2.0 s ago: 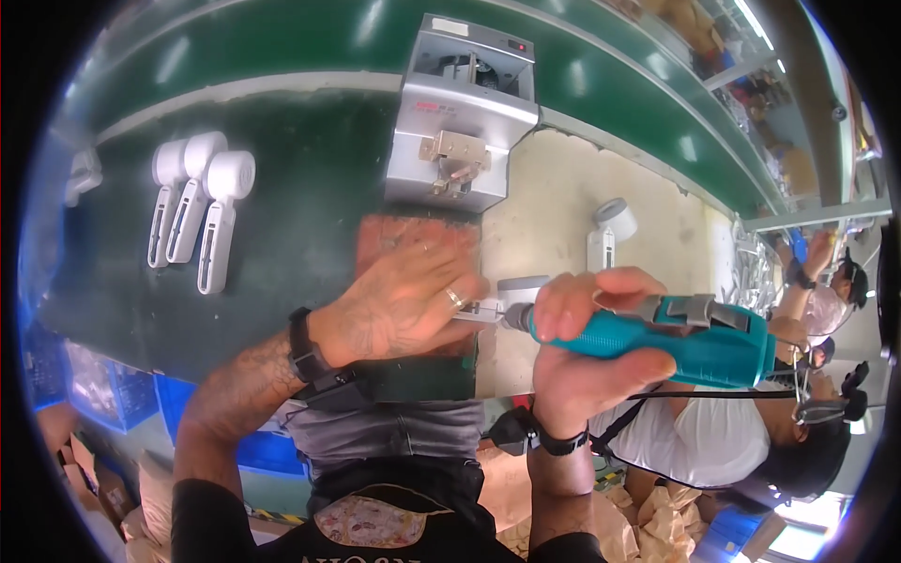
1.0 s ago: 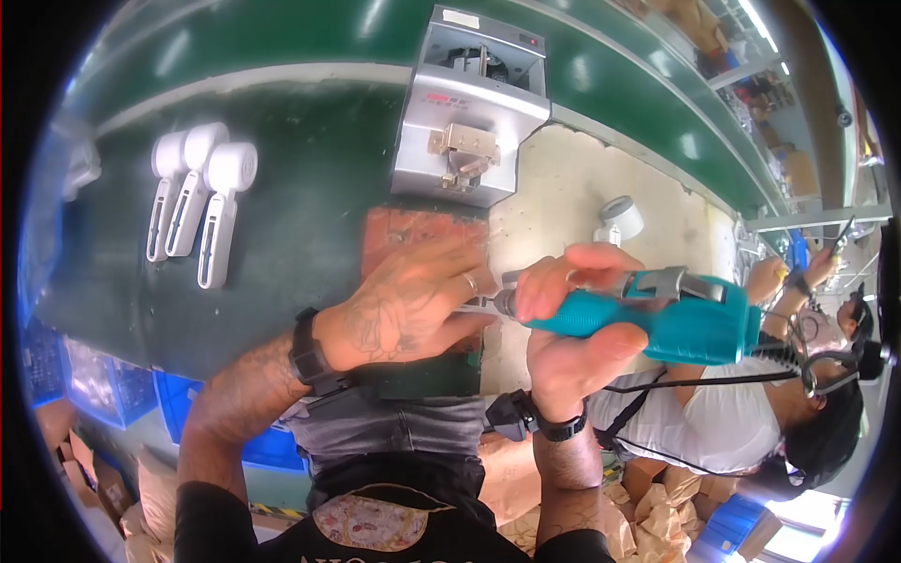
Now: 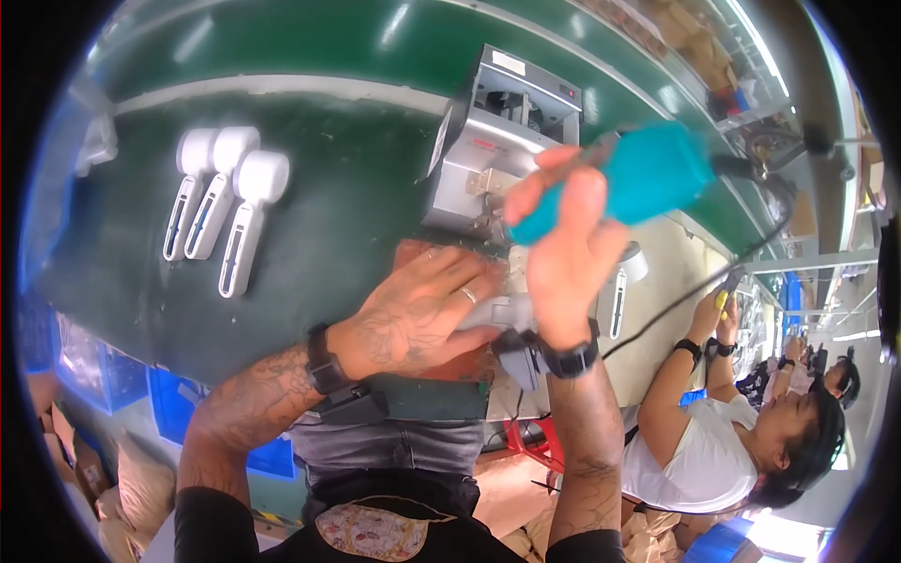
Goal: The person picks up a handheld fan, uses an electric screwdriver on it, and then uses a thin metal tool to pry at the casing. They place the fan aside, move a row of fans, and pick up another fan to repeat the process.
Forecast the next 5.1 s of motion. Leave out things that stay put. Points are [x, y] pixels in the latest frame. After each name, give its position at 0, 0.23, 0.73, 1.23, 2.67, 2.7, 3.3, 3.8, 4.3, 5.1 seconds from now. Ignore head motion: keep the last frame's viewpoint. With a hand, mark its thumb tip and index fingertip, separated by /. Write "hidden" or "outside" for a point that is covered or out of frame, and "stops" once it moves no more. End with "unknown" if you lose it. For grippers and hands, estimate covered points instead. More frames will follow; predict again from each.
teal electric screwdriver: [619, 186] [657, 282] [660, 295] [634, 289] [642, 339] [642, 340] [646, 318] [646, 468] [629, 461] [625, 378]
white handheld fan: [493, 312] [499, 314] [499, 314] [496, 315] [498, 315] [499, 316] [492, 310] [331, 258] [272, 211] [272, 211]
white handheld fan: [622, 286] [622, 286] [622, 286] [622, 286] [622, 286] [622, 286] [622, 286] [622, 286] [622, 286] [544, 336]
left hand: [488, 330]/[495, 291] [489, 334]/[499, 279] [491, 332]/[496, 290] [486, 335]/[504, 279] [483, 327]/[503, 293] [483, 327]/[502, 293] [478, 322]/[497, 284] [315, 294]/[306, 258] [599, 336]/[572, 305] [511, 344]/[528, 328]
right hand: [591, 165]/[542, 163] [654, 287]/[596, 231] [660, 304]/[598, 244] [618, 297]/[573, 264] [639, 368]/[583, 285] [638, 369]/[581, 286] [608, 331]/[566, 295] [671, 503]/[619, 443] [624, 490]/[580, 429] [611, 387]/[589, 345]

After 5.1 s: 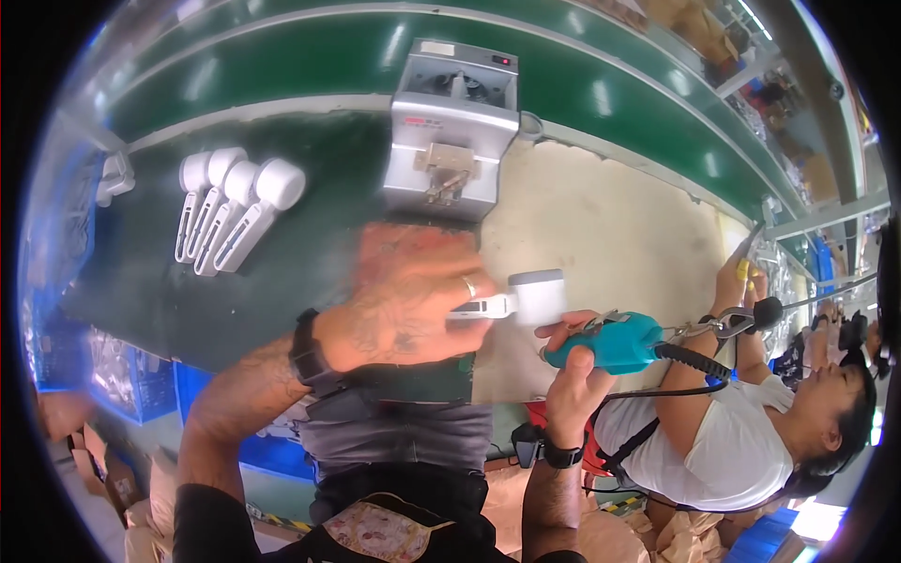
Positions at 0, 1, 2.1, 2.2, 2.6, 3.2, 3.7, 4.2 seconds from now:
teal electric screwdriver: [608, 345] [557, 125] [581, 228] [582, 213] [565, 127] [601, 270] [585, 275] [539, 267]
white handheld fan: [504, 303] [460, 244] [455, 282] [454, 281] [458, 258] [452, 280] [449, 279] [432, 311]
left hand: [476, 316]/[489, 296] [445, 305]/[460, 263] [446, 301]/[456, 262] [446, 299]/[455, 261] [438, 298]/[455, 263] [440, 300]/[456, 264] [438, 300]/[456, 264] [423, 316]/[452, 281]
right hand: [584, 353]/[569, 315] [469, 100]/[458, 113] [507, 224]/[496, 213] [518, 209]/[501, 205] [474, 96]/[465, 105] [540, 276]/[515, 222] [515, 277]/[502, 249] [486, 279]/[478, 256]

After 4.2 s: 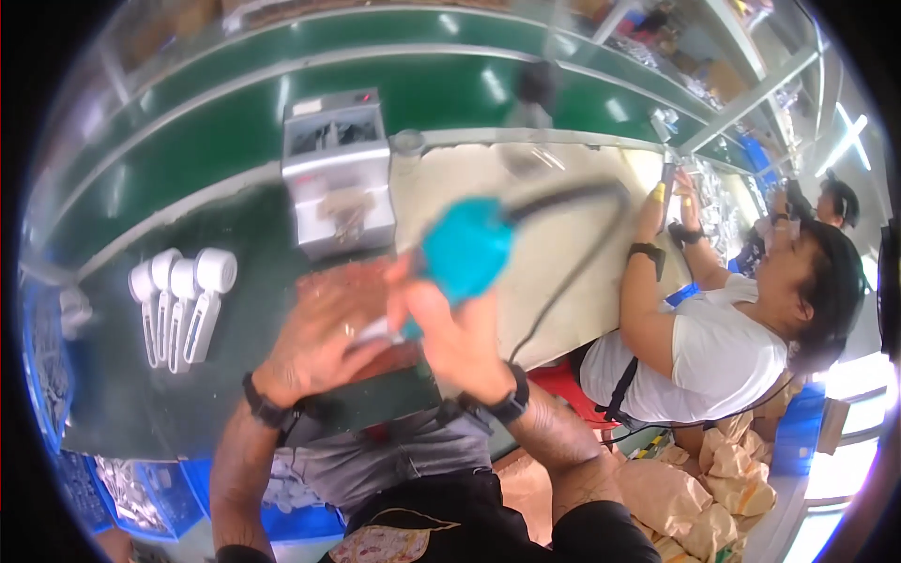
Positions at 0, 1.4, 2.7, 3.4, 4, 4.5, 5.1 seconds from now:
teal electric screwdriver: [453, 260] [525, 373] [458, 331] [412, 251] stops
white handheld fan: [182, 312] [204, 290] hidden hidden hidden hidden hidden
white handheld fan: [165, 303] [179, 290] hidden hidden hidden hidden hidden
white handheld fan: [148, 310] [164, 284] hidden hidden hidden hidden hidden
left hand: [376, 339]/[387, 300] [228, 335]/[196, 299] [249, 519]/[243, 510] [137, 441]/[135, 424] [236, 217]/[245, 211] [253, 229]/[262, 228] [263, 243]/[270, 249]
right hand: [404, 286]/[396, 270] [539, 377]/[498, 335] [454, 374]/[471, 315] [536, 363]/[521, 378] [485, 317]/[481, 324] [481, 316]/[482, 323] [472, 325]/[474, 330]

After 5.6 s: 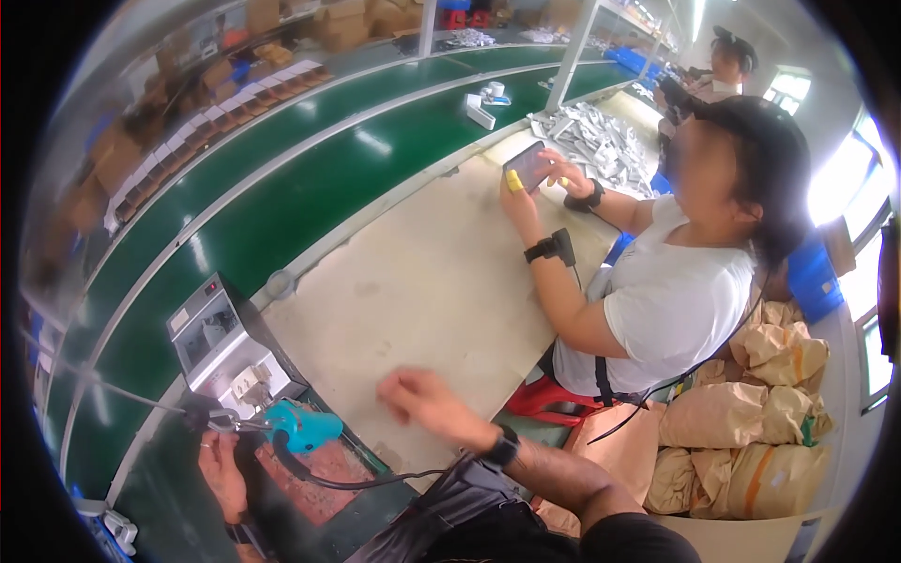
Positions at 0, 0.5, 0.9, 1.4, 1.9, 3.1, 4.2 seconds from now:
left hand: [222, 433]/[229, 435] [222, 435]/[228, 434] [223, 435]/[230, 435] [224, 435]/[229, 433] [224, 435]/[230, 433] [225, 435]/[230, 432] [240, 433]/[242, 432]
right hand: [380, 385]/[382, 397] [305, 295]/[304, 314] [301, 307]/[297, 323] [300, 311]/[296, 323] [298, 310]/[297, 324] [299, 311]/[299, 323] [242, 46]/[238, 86]

